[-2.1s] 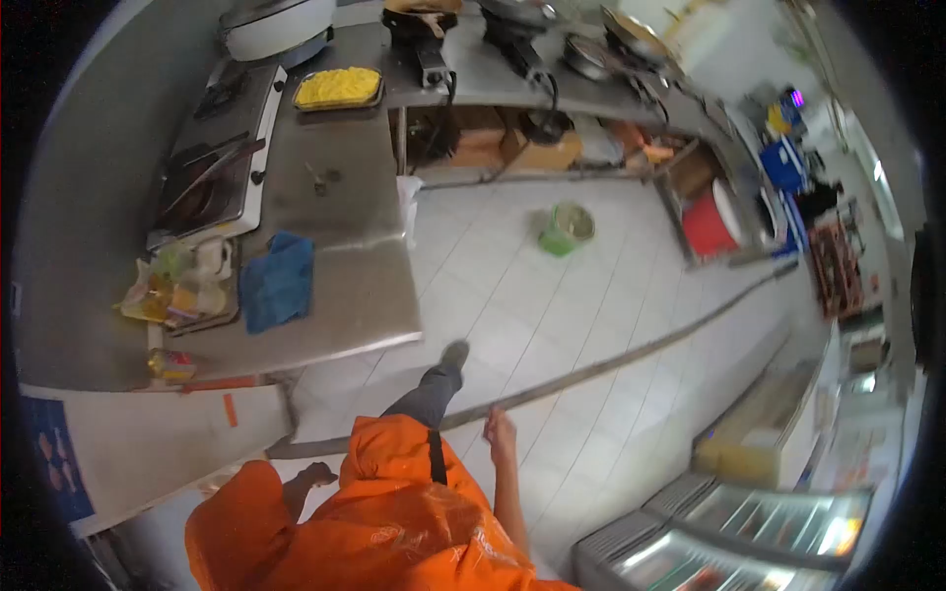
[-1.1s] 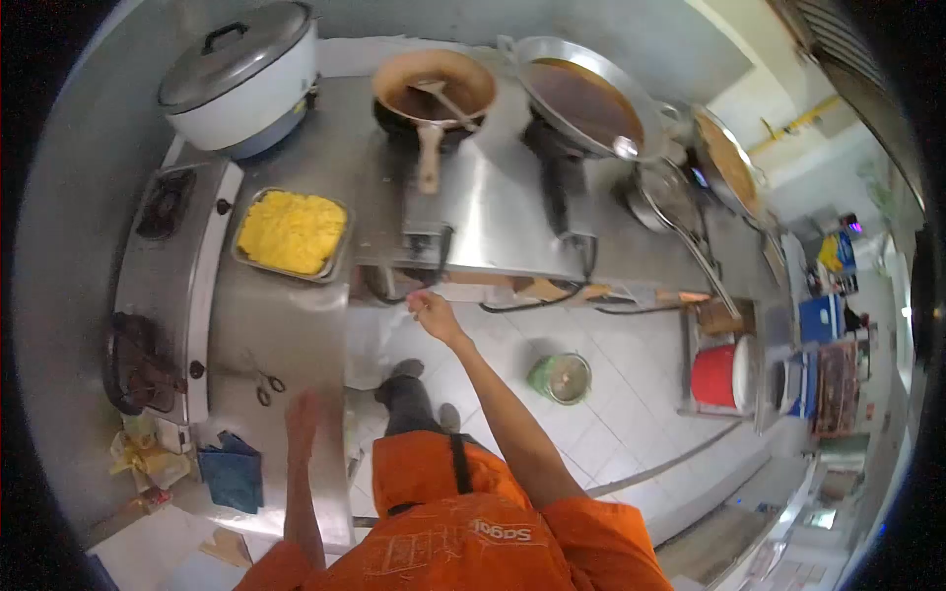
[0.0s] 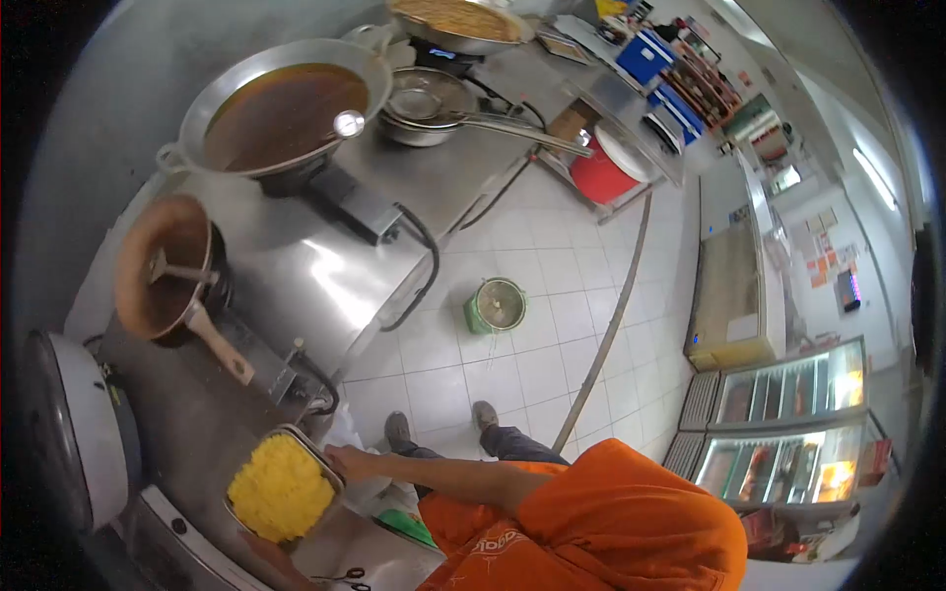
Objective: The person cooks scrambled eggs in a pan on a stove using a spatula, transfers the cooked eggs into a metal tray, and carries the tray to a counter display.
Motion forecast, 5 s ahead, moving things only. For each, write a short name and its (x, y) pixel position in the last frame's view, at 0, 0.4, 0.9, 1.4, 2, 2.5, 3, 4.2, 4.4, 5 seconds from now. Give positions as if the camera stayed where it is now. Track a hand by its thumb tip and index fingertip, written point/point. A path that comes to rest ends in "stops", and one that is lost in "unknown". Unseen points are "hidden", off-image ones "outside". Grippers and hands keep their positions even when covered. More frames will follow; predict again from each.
full metal tray of scrambled eggs: (282, 486) (437, 431) (668, 288) (720, 236) (735, 196) (737, 166) (733, 140) (711, 91) (706, 83) (699, 72)
left hand: (234, 515)/(233, 510) (366, 480)/(367, 469) (633, 267)/(625, 278) (701, 206)/(700, 218) (720, 175)/(717, 184) (728, 149)/(724, 156) (723, 129)/(721, 134) (707, 83)/(702, 83) (703, 75)/(699, 75) (695, 64)/(691, 65)
right hand: (332, 466)/(330, 462) (493, 410)/(483, 403) (689, 314)/(685, 310) (730, 270)/(727, 268) (745, 216)/(743, 216) (745, 185)/(743, 186) (741, 152)/(740, 155) (716, 101)/(715, 103) (711, 92)/(710, 93) (705, 82)/(703, 83)

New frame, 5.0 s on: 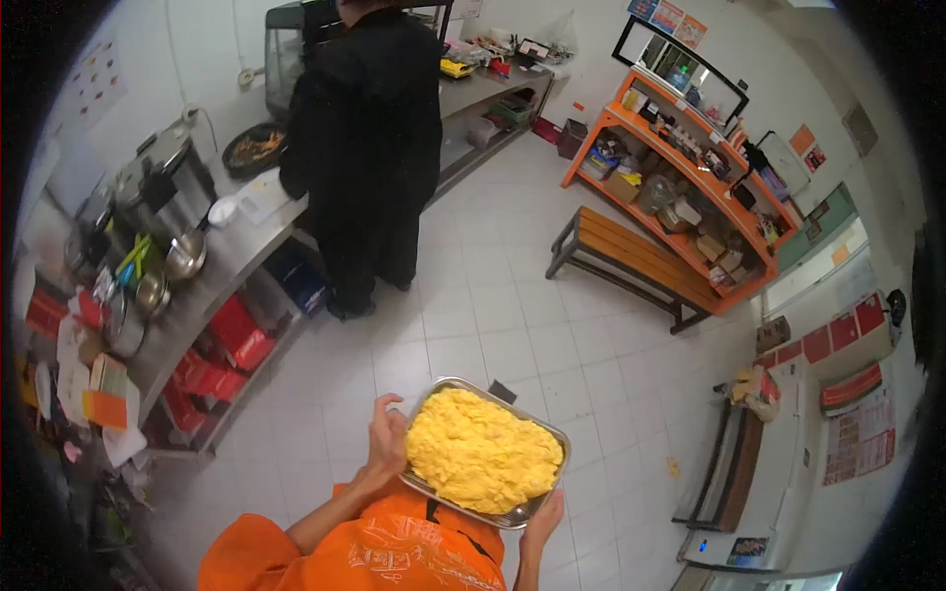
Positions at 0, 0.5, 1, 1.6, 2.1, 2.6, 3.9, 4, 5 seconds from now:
full metal tray of scrambled eggs: (483, 451) (532, 224) (530, 135) (520, 94) (510, 90) (502, 79) (486, 73) (480, 73) (438, 74)
partly filled metal egg tray with black scoop: (455, 68) (455, 68) (455, 68) (455, 68) (455, 68) (441, 84) (455, 98) stops
left hand: (402, 416)/(399, 402) (479, 190)/(471, 195) (493, 113)/(490, 119) (495, 78)/(493, 83) (486, 81)/(482, 85) (442, 86)/(443, 88) (470, 102)/(468, 102) (474, 102)/(473, 103) (467, 80)/(467, 94)
right hand: (559, 492)/(543, 490) (587, 248)/(577, 258) (568, 146)/(564, 152) (545, 102)/(544, 110) (531, 96)/(530, 103) (519, 87)/(516, 91) (507, 90)/(507, 95) (502, 89)/(501, 93) (454, 71)/(455, 74)

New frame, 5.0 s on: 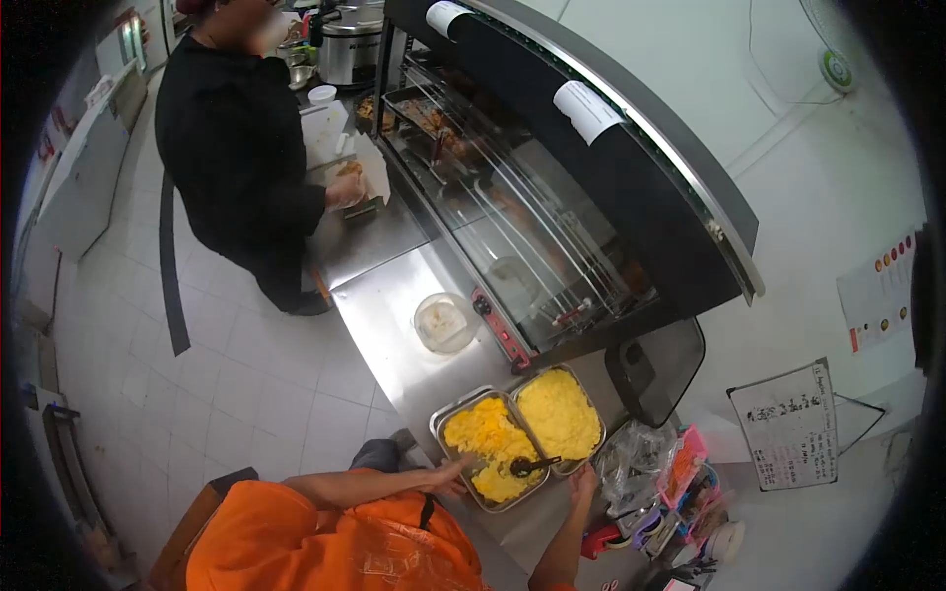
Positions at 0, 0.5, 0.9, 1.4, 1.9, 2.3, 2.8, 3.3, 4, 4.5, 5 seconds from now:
full metal tray of scrambled eggs: (559, 418) (580, 405) (580, 405) (580, 405) (580, 405) (580, 405) (580, 405) (580, 405) (580, 405) hidden hidden
partly filled metal egg tray with black scoop: (491, 449) (513, 444) (527, 440) (527, 440) (527, 440) (527, 440) (527, 440) (527, 440) (527, 440) hidden hidden
dark mesh food cover: (656, 369) (656, 369) (656, 369) (683, 348) (675, 347) (670, 359) (670, 359) (670, 359) hidden hidden hidden
right hand: (590, 462)/(580, 462) (637, 440)/(640, 439) (662, 415)/(668, 424) (671, 408)/(672, 414) (654, 412)/(659, 414) (633, 449)/(637, 446) (447, 443)/(448, 437) (313, 406)/(317, 403) (227, 315)/(231, 323) (181, 210)/(184, 215) (171, 148)/(174, 150)

